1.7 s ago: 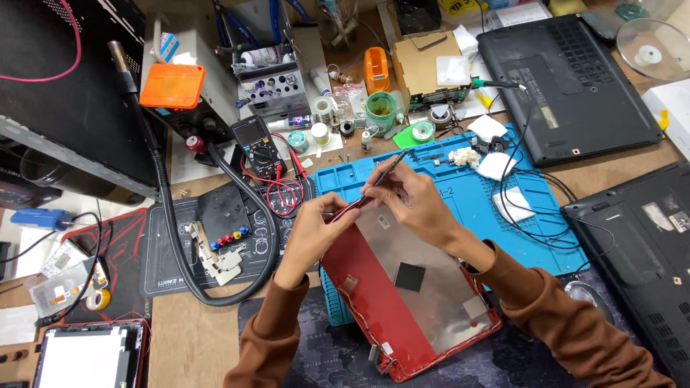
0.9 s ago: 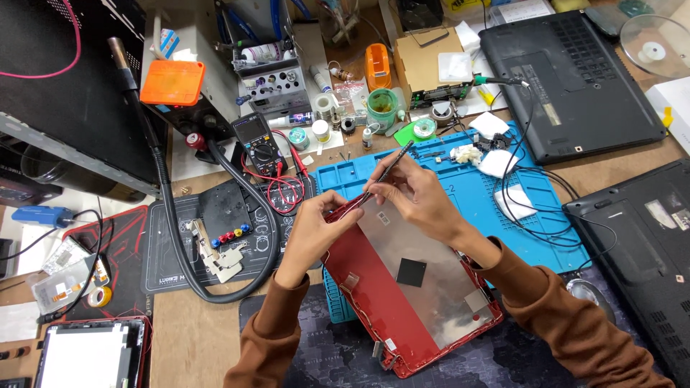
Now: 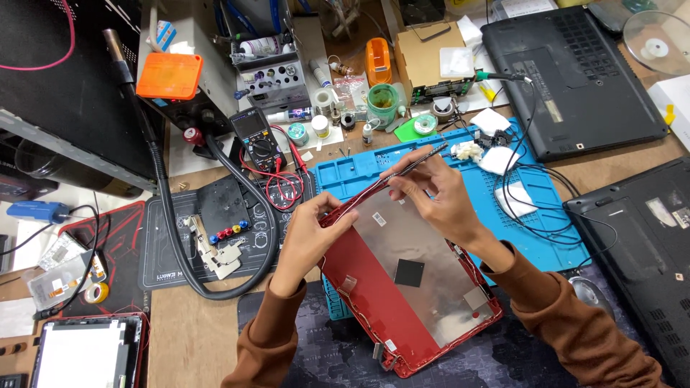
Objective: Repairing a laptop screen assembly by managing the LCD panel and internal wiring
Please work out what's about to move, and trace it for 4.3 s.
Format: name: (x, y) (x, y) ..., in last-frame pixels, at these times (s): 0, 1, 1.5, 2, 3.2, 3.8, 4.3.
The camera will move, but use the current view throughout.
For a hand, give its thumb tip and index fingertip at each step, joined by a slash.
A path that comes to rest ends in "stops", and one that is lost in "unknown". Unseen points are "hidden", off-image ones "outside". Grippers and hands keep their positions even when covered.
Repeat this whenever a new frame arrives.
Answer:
red laptop screen back cover with wiring: (406, 274) (406, 274) (407, 275) (407, 275) (407, 274) (407, 270) (404, 247)
left hand: (355, 214)/(347, 213) (354, 219)/(347, 215) (355, 220)/(347, 215) (356, 221)/(347, 215) (356, 224)/(346, 217) (352, 217)/(343, 214) (341, 209)/(331, 210)
right hand: (394, 179)/(395, 172) (393, 175)/(394, 169) (395, 170)/(395, 164) (396, 169)/(396, 164) (398, 170)/(397, 163) (410, 162)/(408, 155) (410, 167)/(410, 160)

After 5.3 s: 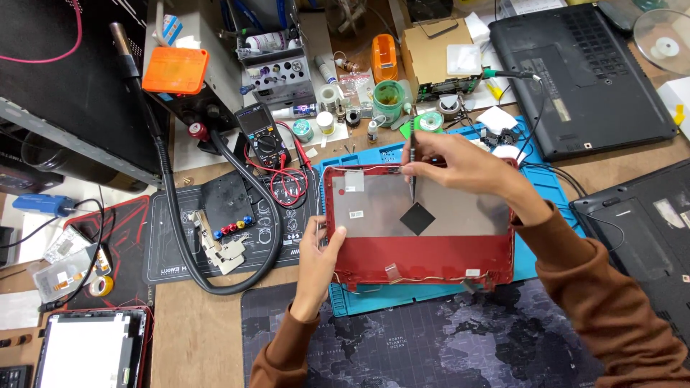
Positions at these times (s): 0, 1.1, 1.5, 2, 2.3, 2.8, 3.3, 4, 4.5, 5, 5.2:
metal tweezers: (412, 162) (389, 182) (372, 192) (372, 192) (370, 193) (368, 192) (372, 190) (379, 186) (380, 186) (390, 179) (397, 175)
left hand: (345, 226)/(338, 218) (324, 195)/(338, 192) (324, 197)/(341, 192) (325, 198)/(341, 193) (324, 197)/(341, 192) (324, 200)/(341, 194) (328, 200)/(344, 196) (327, 204)/(340, 201) (326, 199)/(341, 199) stops
right hand: (402, 171)/(400, 165) (382, 183)/(392, 174) (353, 193)/(364, 185) (355, 192)/(365, 185) (354, 192)/(364, 185) (352, 191)/(363, 184) (361, 188)/(371, 182) (372, 185)/(382, 177) (372, 184)/(381, 176) (379, 176)/(387, 170) (386, 172)/(394, 166)

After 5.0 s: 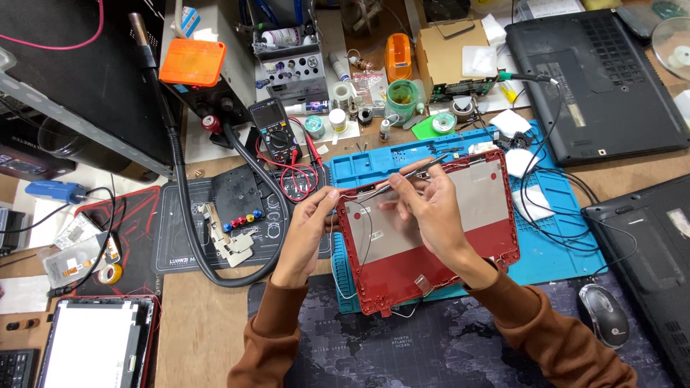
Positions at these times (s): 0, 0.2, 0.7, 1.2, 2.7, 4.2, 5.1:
metal tweezers: (402, 179) (409, 176) (410, 176) (409, 179) (413, 204) (398, 227) (401, 252)
left hand: (336, 196)/(351, 196) (337, 194)/(352, 195) (337, 194)/(352, 194) (341, 199)/(351, 197) (333, 194)/(345, 194) (350, 272)/(338, 231) (349, 244)/(342, 216)
right hand: (392, 176)/(400, 170) (399, 172)/(407, 167) (401, 172)/(408, 168) (399, 175)/(408, 170) (403, 206)/(401, 198) (397, 236)/(387, 247) (385, 273)/(387, 268)

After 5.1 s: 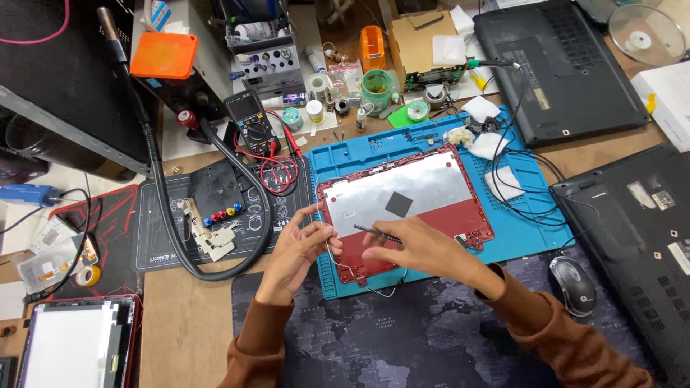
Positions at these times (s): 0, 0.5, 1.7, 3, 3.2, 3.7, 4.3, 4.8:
red laptop screen back cover with wiring: (402, 214) (402, 214) (402, 216) (370, 204) (368, 213) (385, 229) (378, 235) (379, 235)
metal tweezers: (381, 234) (385, 234) (478, 188) (438, 172) (435, 179) (421, 163) (387, 168) (401, 153)
left hand: (331, 230)/(323, 204) (318, 220)/(305, 203) (384, 172)/(383, 161) (309, 200)/(315, 198) (307, 215)/(315, 213) (339, 261)/(343, 276) (353, 284)/(367, 290) (354, 252)/(365, 259)
right hand: (366, 254)/(368, 251) (388, 242)/(380, 238) (468, 196)/(476, 182) (425, 183)/(424, 171) (416, 188)/(414, 176) (402, 174)/(401, 176) (378, 178)/(383, 181) (400, 158)/(386, 152)

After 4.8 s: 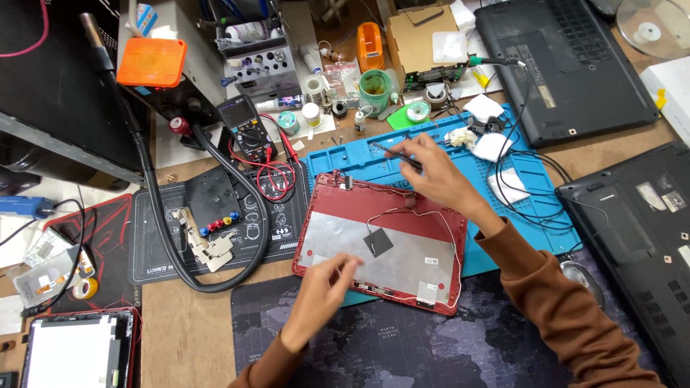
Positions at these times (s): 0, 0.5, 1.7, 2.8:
metal tweezers: (402, 157) (428, 150) (417, 158) (418, 158)
left hand: (355, 262)/(366, 268) (375, 196)/(380, 191) (377, 195)/(382, 191) (372, 195)/(379, 187)
right hand: (401, 162)/(386, 156) (422, 149)/(423, 139) (411, 157)/(413, 154) (412, 154)/(416, 150)

